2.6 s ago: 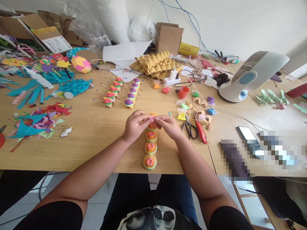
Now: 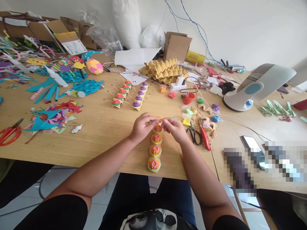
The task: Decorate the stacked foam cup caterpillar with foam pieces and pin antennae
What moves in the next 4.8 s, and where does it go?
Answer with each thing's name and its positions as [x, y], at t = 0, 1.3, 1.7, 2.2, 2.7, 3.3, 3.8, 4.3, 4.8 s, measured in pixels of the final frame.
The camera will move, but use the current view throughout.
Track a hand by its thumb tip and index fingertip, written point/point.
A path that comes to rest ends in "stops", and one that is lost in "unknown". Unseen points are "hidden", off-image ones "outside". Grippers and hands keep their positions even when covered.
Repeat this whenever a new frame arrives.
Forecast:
left hand: [159, 121]/[161, 120] [160, 124]/[162, 119] [159, 123]/[161, 118] [162, 127]/[164, 121] [161, 126]/[162, 121] [160, 123]/[159, 123] stops
right hand: [164, 119]/[160, 125] [160, 123]/[161, 126] [164, 119]/[168, 127] [165, 118]/[168, 132] [163, 119]/[166, 130] [161, 121]/[161, 127] [165, 119]/[162, 129] [163, 120]/[163, 126] [163, 120]/[163, 124]

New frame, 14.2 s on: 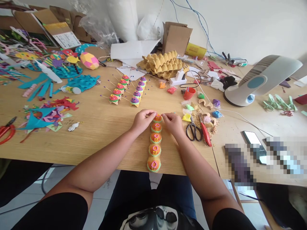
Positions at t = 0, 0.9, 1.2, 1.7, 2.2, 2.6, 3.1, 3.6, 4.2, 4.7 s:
egg-carton strip with orange clay tops: [155, 141] [155, 141] [155, 141] [155, 141] [155, 141] [155, 141] [158, 133] [160, 127] stops
small pink clay piece: [158, 116] [158, 116] [157, 117] [157, 117] [157, 117] [157, 117] [159, 110] [162, 107] stops
left hand: [156, 113]/[157, 113] [156, 113]/[158, 115] [155, 112]/[158, 114] [156, 113]/[159, 116] [154, 110]/[157, 113] [148, 109]/[152, 110] [147, 107]/[148, 108] [146, 106]/[148, 106] [149, 109]/[149, 105] [152, 112]/[151, 106]
right hand: [162, 114]/[161, 117] [161, 115]/[157, 115] [164, 112]/[159, 115] [162, 114]/[158, 118] [162, 114]/[158, 115] [166, 120]/[162, 113] [166, 118]/[163, 111] [167, 117]/[165, 110] [170, 115]/[168, 108] [182, 116]/[183, 107]

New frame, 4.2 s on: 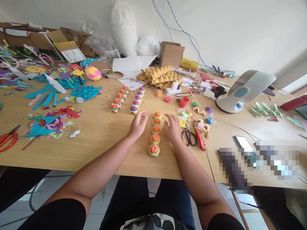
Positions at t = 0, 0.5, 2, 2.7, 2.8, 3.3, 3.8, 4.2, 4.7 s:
small clear bag of yellow clay: [182, 122] hidden [157, 118] [159, 121] [158, 121] [158, 122] [160, 123] [161, 122] [160, 126]
left hand: [147, 116]/[147, 113] [149, 119]/[148, 113] [154, 122]/[154, 119] [156, 124]/[153, 119] [156, 125]/[154, 120] [156, 125]/[156, 122] [155, 124]/[155, 122] [155, 123]/[154, 125] [156, 122]/[159, 125]
right hand: [166, 122]/[164, 115] [178, 123]/[178, 115] [161, 127]/[154, 115] [163, 127]/[157, 114] [163, 127]/[157, 115] [162, 128]/[157, 116] [157, 127]/[159, 117] [160, 124]/[164, 120] [165, 121]/[165, 126]

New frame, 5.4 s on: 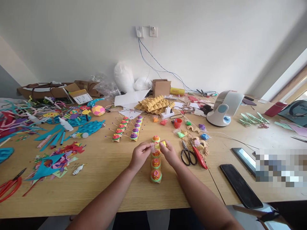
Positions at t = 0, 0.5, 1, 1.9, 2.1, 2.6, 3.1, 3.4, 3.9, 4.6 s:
left hand: [152, 147]/[154, 146] [154, 148]/[155, 144] [154, 149]/[155, 145] [153, 148]/[154, 145] [154, 150]/[156, 146] [151, 146]/[153, 144] [153, 148]/[155, 145] [153, 149]/[154, 146] [144, 143]/[146, 141] [152, 150]/[156, 145]
right hand: [160, 142]/[160, 147] [158, 145]/[159, 145] [156, 148]/[157, 146] [156, 147]/[156, 146] [155, 149]/[156, 147] [157, 145]/[158, 144] [156, 147]/[157, 144] [156, 148]/[156, 145] [160, 144]/[161, 143] [157, 147]/[158, 143]

